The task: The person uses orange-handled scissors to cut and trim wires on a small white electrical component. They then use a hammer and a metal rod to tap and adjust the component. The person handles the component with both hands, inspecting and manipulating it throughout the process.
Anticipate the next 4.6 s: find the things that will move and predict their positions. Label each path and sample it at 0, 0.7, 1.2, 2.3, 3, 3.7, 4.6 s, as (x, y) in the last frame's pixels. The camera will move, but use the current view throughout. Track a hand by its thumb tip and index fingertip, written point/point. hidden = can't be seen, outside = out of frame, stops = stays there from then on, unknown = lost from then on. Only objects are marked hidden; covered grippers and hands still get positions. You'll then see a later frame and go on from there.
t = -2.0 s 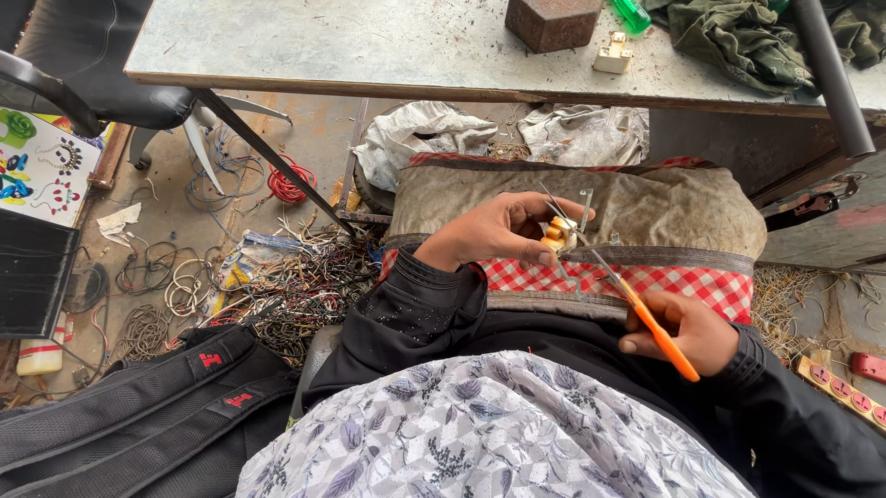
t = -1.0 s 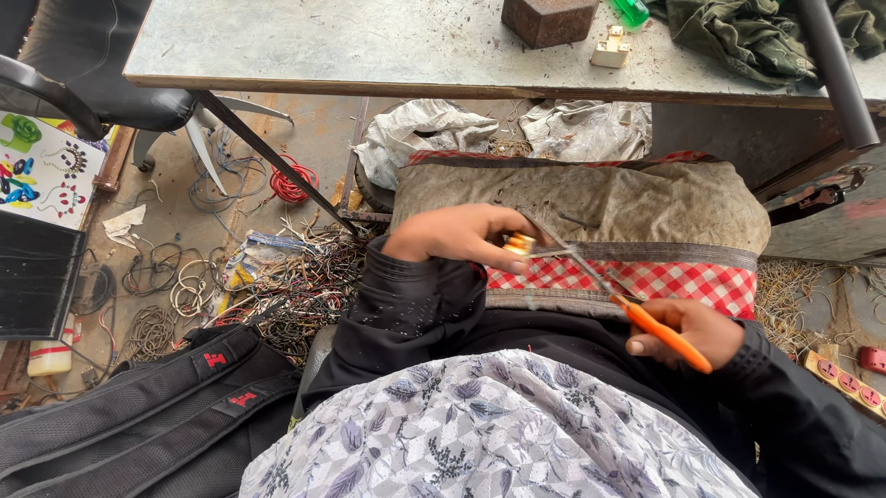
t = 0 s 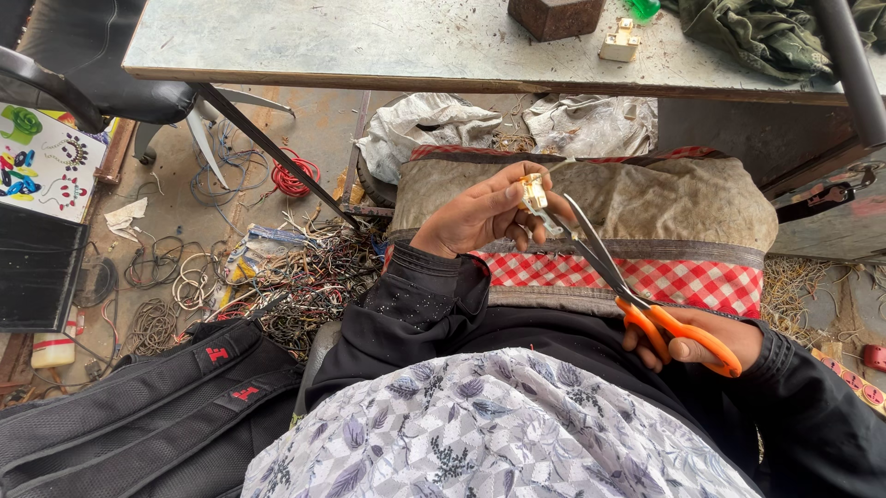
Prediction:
orange-handled scissors: (634, 300) (645, 295) (644, 294) (665, 243) (667, 241) (656, 264) (653, 276)
small white electrical component: (533, 192) (545, 198) (539, 183) (536, 155) (591, 189) (601, 207) (591, 205)
left hand: (517, 181)/(547, 182) (526, 169)/(576, 203) (517, 157)/(557, 181) (516, 149)/(544, 123) (576, 207)/(593, 164) (591, 220)/(616, 188) (589, 226)/(603, 177)
right hand: (680, 344)/(628, 336) (701, 334)/(635, 345) (709, 335)/(640, 347) (653, 298)/(692, 259) (651, 298)/(693, 265) (649, 334)/(662, 301) (657, 330)/(653, 321)

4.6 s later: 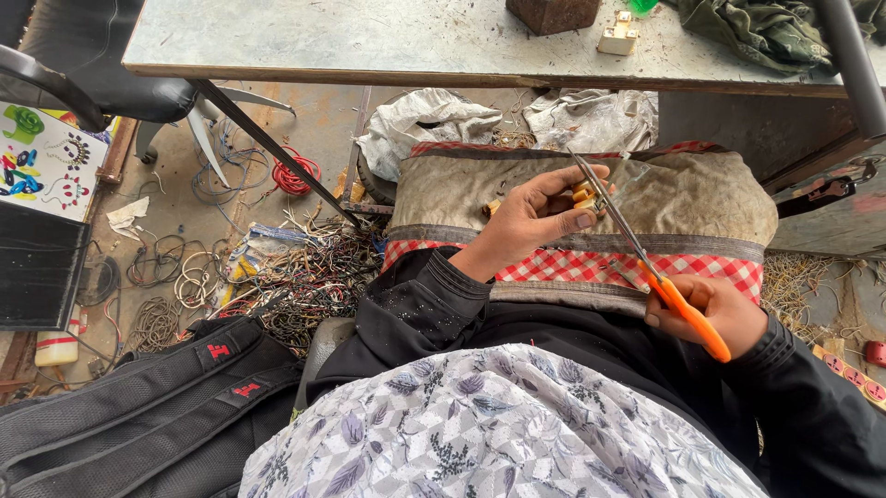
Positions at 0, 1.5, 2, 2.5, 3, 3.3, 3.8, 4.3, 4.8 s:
orange-handled scissors: (652, 271) (668, 231) (662, 240) (672, 231) (647, 241) (640, 241) (628, 241) (630, 235) (651, 234)
small white electrical component: (588, 199) (598, 199) (578, 233) (599, 192) (562, 200) (553, 202) (541, 196) (542, 196) (565, 189)
left hand: (586, 220)/(600, 171) (584, 202)/(608, 190) (576, 194)/(592, 252) (598, 240)/(593, 186) (582, 218)/(570, 183) (569, 215)/(558, 192) (551, 208)/(550, 194) (512, 180)/(551, 210) (543, 176)/(570, 191)
right hand: (655, 325)/(651, 317) (682, 274)/(699, 277) (690, 276)/(711, 275) (657, 280)/(691, 287) (647, 287)/(687, 298) (645, 286)/(672, 290) (626, 288)/(663, 295) (656, 285)/(666, 280) (675, 284)/(688, 279)

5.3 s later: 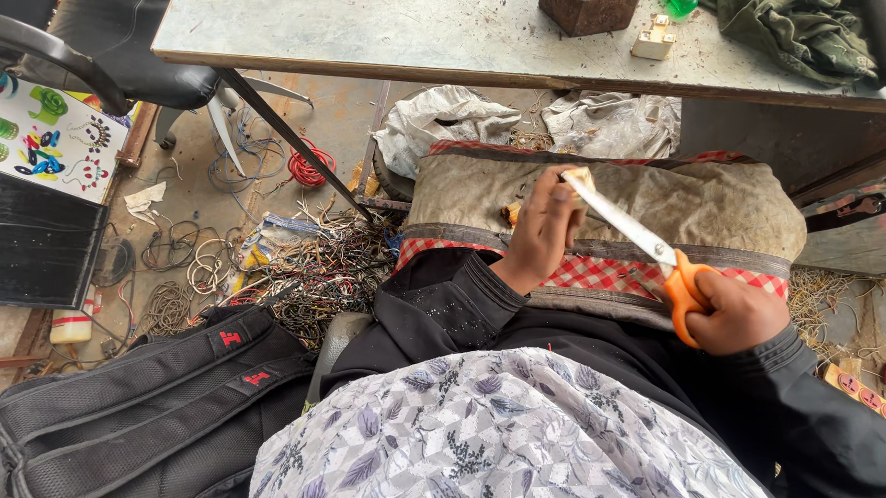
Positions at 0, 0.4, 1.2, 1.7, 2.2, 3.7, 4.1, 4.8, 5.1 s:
orange-handled scissors: (662, 252) (658, 256) (677, 250) (669, 262) (669, 251) (674, 247) (668, 249) (691, 272) (697, 269)
small white electrical component: (579, 183) (574, 198) (593, 222) (599, 200) (584, 207) (591, 185) (589, 193) (612, 195) (611, 200)
left hand: (565, 189)/(587, 179) (548, 188)/(586, 195) (581, 179)/(605, 252) (616, 233)/(594, 175) (577, 197)/(603, 196) (585, 196)/(597, 175) (584, 192)/(607, 172) (605, 201)/(632, 170) (605, 195)/(635, 178)
right hand: (682, 300)/(695, 300) (693, 301)/(699, 299) (701, 296)/(712, 293) (659, 310)/(676, 312) (665, 300)/(701, 311) (664, 297)/(703, 303) (660, 306)/(710, 309) (663, 332)/(725, 281) (672, 321)/(744, 276)

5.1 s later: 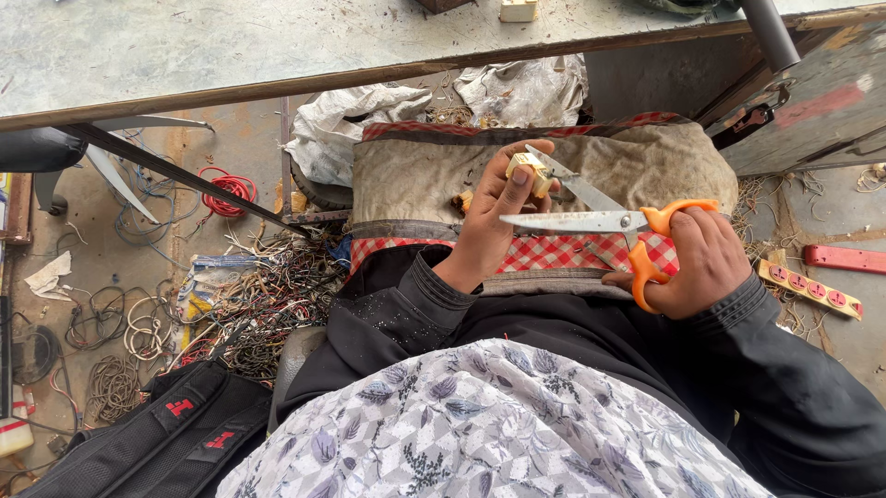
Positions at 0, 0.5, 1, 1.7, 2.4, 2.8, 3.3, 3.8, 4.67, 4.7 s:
orange-handled scissors: (627, 221) (624, 225) (607, 232) (616, 225) (598, 237) (614, 234) (619, 227) (621, 225) (590, 242) (591, 242)
small white electrical component: (529, 173) (557, 180) (525, 186) (546, 189) (532, 199) (536, 228) (536, 218) (527, 214) (496, 203) (495, 202)
left hand: (520, 170)/(548, 146) (548, 193)/(571, 157) (515, 198)/(544, 174) (516, 160)/(557, 225) (505, 193)/(550, 209) (541, 183)/(565, 222) (528, 174)/(553, 199) (517, 176)/(542, 217) (527, 227)/(501, 167) (526, 227)/(501, 168)
right hand: (614, 276)/(669, 219) (616, 299)/(648, 258) (601, 289)/(637, 275) (635, 248)/(657, 248) (615, 258)/(633, 257) (637, 258)/(651, 242) (630, 253)/(657, 254) (635, 247)/(661, 259) (585, 290)/(620, 289) (584, 292)/(618, 289)

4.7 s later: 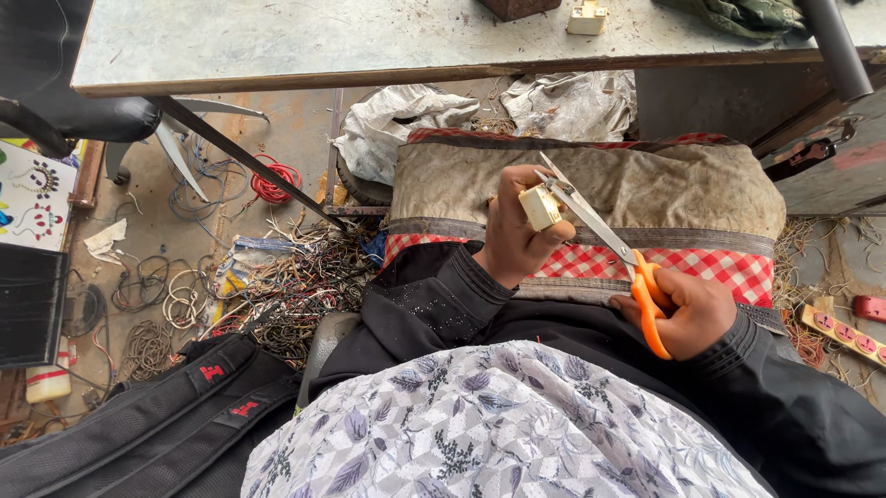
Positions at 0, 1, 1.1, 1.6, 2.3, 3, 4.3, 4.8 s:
orange-handled scissors: (629, 257) (656, 241) (663, 245) (649, 241) (669, 251) (656, 238) (666, 225) (666, 228)
small white electrical component: (540, 208) (567, 183) (573, 190) (561, 186) (562, 244) (567, 215) (570, 162) (577, 174)
left hand: (569, 233)/(548, 175) (532, 158)/(578, 219) (547, 154)/(575, 236) (543, 161)/(589, 179) (583, 216)/(573, 273) (552, 176)/(582, 225) (544, 159)/(575, 145) (575, 187)/(584, 152)
right hand: (617, 306)/(653, 307) (671, 261)/(694, 264) (679, 264)/(709, 270) (649, 280)/(687, 287) (696, 266)/(731, 273) (678, 264)/(702, 268) (670, 259)/(705, 260) (664, 265)/(695, 258)

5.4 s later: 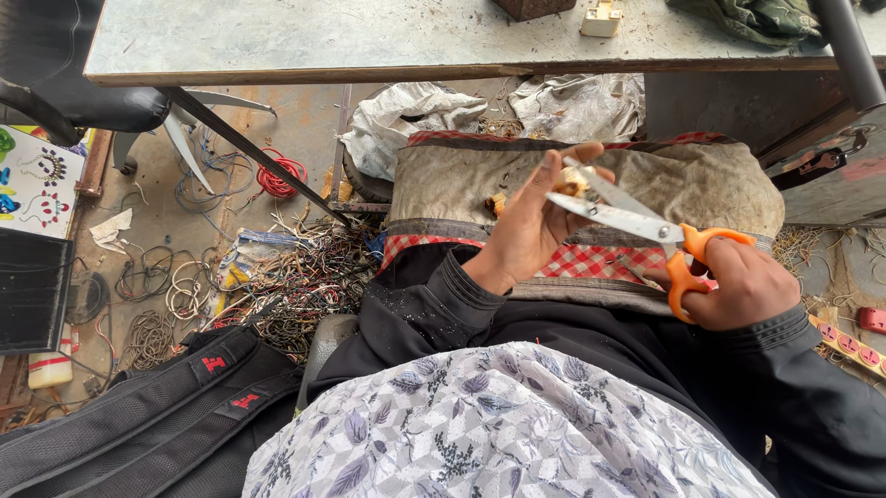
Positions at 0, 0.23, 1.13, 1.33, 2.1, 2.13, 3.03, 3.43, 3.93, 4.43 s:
orange-handled scissors: (666, 232) (653, 234) (618, 267) (610, 280) (622, 265) (626, 261) (661, 214) (666, 214) (660, 215) (630, 213)
small white electrical component: (573, 180) (561, 185) (539, 183) (531, 186) (541, 186) (541, 185) (590, 171) (592, 183) (593, 186) (561, 187)
left hand: (551, 158)/(603, 157) (517, 148)/(582, 185) (507, 155)/(545, 173) (496, 152)/(537, 171) (522, 143)/(554, 183) (520, 142)/(555, 183) (565, 174)/(593, 152) (576, 178)/(601, 161) (582, 181)/(602, 153) (565, 202)/(564, 154)
right hand: (662, 263)/(699, 255) (664, 262)/(701, 261) (611, 315)/(628, 310) (610, 330)/(611, 321) (616, 326)/(636, 313) (618, 324)/(643, 307) (643, 271)/(685, 240) (656, 259)/(698, 234) (663, 248)/(699, 226) (640, 244)/(639, 239)

